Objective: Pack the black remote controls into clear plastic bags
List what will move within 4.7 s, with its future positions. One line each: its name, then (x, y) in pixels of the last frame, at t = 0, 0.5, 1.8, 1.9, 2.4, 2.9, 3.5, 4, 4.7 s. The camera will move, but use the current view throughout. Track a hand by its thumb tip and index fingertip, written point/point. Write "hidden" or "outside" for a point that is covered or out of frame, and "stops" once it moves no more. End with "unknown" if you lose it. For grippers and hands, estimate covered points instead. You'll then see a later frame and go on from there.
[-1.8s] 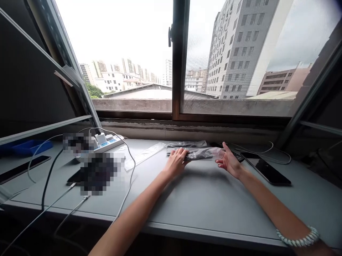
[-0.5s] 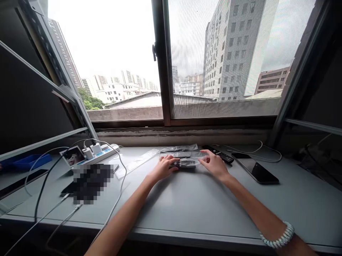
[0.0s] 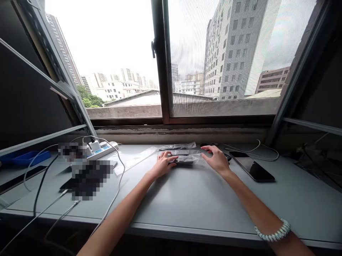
black remote control: (227, 156) (227, 156) (227, 156) (227, 156) (227, 156) (227, 156) (214, 151) (219, 152) (219, 152)
left hand: (176, 164)/(179, 157) (151, 152)/(143, 148) (163, 156)/(158, 159) (163, 156)/(158, 160) (162, 155)/(157, 157) (176, 160)/(176, 155) (177, 162)/(176, 155) stops
right hand: (203, 154)/(201, 150) (193, 167)/(191, 156) (196, 166)/(192, 162) (196, 167)/(191, 162) (196, 166)/(192, 162) (206, 154)/(203, 154) (220, 152)/(218, 150) (190, 164)/(188, 155) (190, 167)/(186, 155)

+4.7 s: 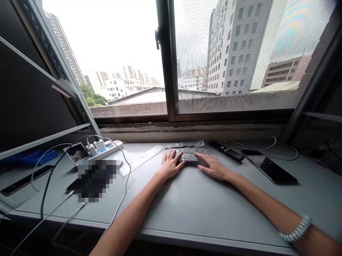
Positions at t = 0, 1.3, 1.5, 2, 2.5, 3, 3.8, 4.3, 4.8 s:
black remote control: (227, 151) (227, 151) (227, 151) (227, 151) (227, 151) (227, 151) (223, 149) (225, 150) (224, 145)
clear plastic bag: (142, 159) (142, 159) (142, 159) (142, 159) (142, 159) (142, 159) (142, 162) (157, 159) (152, 164)
black remote in clear bag: (186, 160) (179, 162) (180, 160) (185, 163) (190, 166) (191, 169) (188, 182) stops
left hand: (185, 162)/(182, 152) (168, 151)/(167, 145) (174, 156)/(173, 149) (174, 156)/(176, 151) (174, 156)/(176, 152) (175, 155)/(176, 151) (155, 151)/(154, 153) (172, 153)/(179, 150) (173, 153)/(179, 152)
right hand: (199, 166)/(194, 154) (209, 157)/(205, 156) (209, 160)/(207, 162) (206, 157)/(210, 162) (210, 159)/(210, 155) (208, 159)/(209, 159) (227, 154)/(227, 149) (225, 158)/(230, 149) (227, 147)/(227, 139)

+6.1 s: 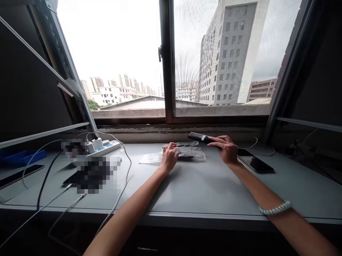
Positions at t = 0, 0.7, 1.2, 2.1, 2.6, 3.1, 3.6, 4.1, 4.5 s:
black remote control: (206, 139) (206, 142) (203, 142) (200, 147) (196, 151) (187, 159) (189, 152) (190, 149) (187, 151)
clear plastic bag: (155, 158) (154, 160) (159, 159) (158, 156) (155, 161) (159, 162) (174, 157) (179, 152) (182, 152)
left hand: (180, 151)/(179, 153) (181, 153)/(179, 155) (181, 152)/(181, 149) (180, 153)/(182, 151) (184, 160)/(183, 155) (193, 162)/(190, 155) (187, 159)/(186, 147) (186, 157)/(184, 147) (188, 158)/(188, 146)
right hand: (220, 146)/(208, 145) (219, 147)/(208, 147) (215, 146)/(208, 144) (214, 140)/(213, 142) (208, 142)/(203, 145) (196, 155)/(189, 151) (204, 142)/(200, 149) (208, 142)/(201, 142) (204, 147)/(201, 152)

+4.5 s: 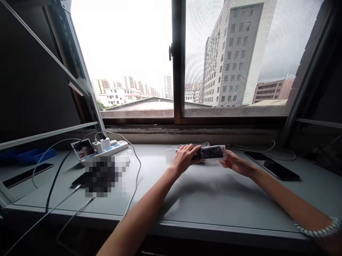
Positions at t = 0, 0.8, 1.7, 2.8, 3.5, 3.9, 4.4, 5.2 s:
black remote control: (202, 153) (191, 160) (193, 162) (194, 162) (190, 164) (188, 162) (187, 161) (160, 160)
clear plastic bag: (197, 153) (197, 159) (197, 161) (198, 161) (196, 164) (192, 161) (192, 160) (164, 157)
black remote in clear bag: (201, 159) (201, 159) (201, 159) (201, 159) (193, 156) (189, 154) (188, 154) (155, 157)
black remote in clear bag: (202, 152) (202, 152) (202, 152) (202, 152) (193, 150) (190, 149) (188, 149) (152, 154)
black remote in clear bag: (191, 146) (191, 146) (191, 146) (191, 146) (191, 146) (189, 146) (188, 145) (151, 147)
left hand: (202, 160)/(201, 147) (208, 165)/(207, 149) (209, 169)/(205, 152) (194, 158)/(187, 151) (211, 165)/(204, 145) (204, 150)/(195, 141) (204, 152)/(194, 145) (168, 146)/(159, 145)
right hand: (220, 148)/(216, 154) (213, 154)/(208, 150) (211, 156)/(212, 163) (217, 151)/(217, 155) (215, 153)/(214, 155) (216, 152)/(214, 155) (215, 155)/(213, 156) (218, 157)/(216, 159)

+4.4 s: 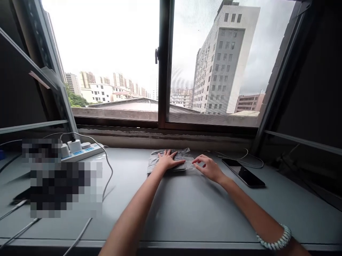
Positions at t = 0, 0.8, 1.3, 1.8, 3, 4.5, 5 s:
black remote control: (168, 169) (139, 168) (135, 174) (137, 174) (146, 172) (166, 173) (167, 173)
clear plastic bag: (172, 169) (144, 165) (139, 171) (141, 171) (153, 168) (172, 172) (173, 173)
black remote in clear bag: (167, 163) (132, 166) stops
black remote in clear bag: (167, 158) (129, 162) stops
black remote in clear bag: (170, 152) (130, 154) stops
left hand: (184, 161)/(176, 152) (149, 153)/(140, 152) (161, 158)/(155, 153) (168, 164)/(165, 158) (171, 164)/(162, 161) (190, 180)/(182, 173) (191, 181)/(183, 172)
right hand: (194, 165)/(193, 165) (198, 166)/(195, 168) (196, 168)/(194, 170) (195, 170)/(193, 172) (193, 171)/(190, 170) (194, 171)/(192, 173) (191, 174)/(189, 176)

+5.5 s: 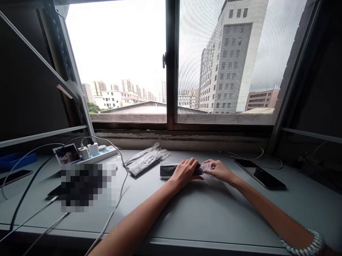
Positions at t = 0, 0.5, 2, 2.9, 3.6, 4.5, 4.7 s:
black remote control: (180, 170) (184, 165) (185, 160) (187, 160) (181, 158) stops
clear plastic bag: (185, 170) (186, 165) (193, 171) (214, 161) (208, 159) stops
left hand: (204, 179)/(197, 167) (190, 171)/(192, 162) (199, 173)/(197, 162) (189, 166)/(185, 158) (165, 154)/(163, 152) (160, 160)/(152, 156) (162, 156)/(156, 152)
right hand: (201, 171)/(201, 171) (203, 166)/(203, 167) (212, 150)/(205, 156) (227, 162)/(225, 161) (215, 167)/(211, 166) (212, 164)/(208, 162) (211, 161)/(207, 160)

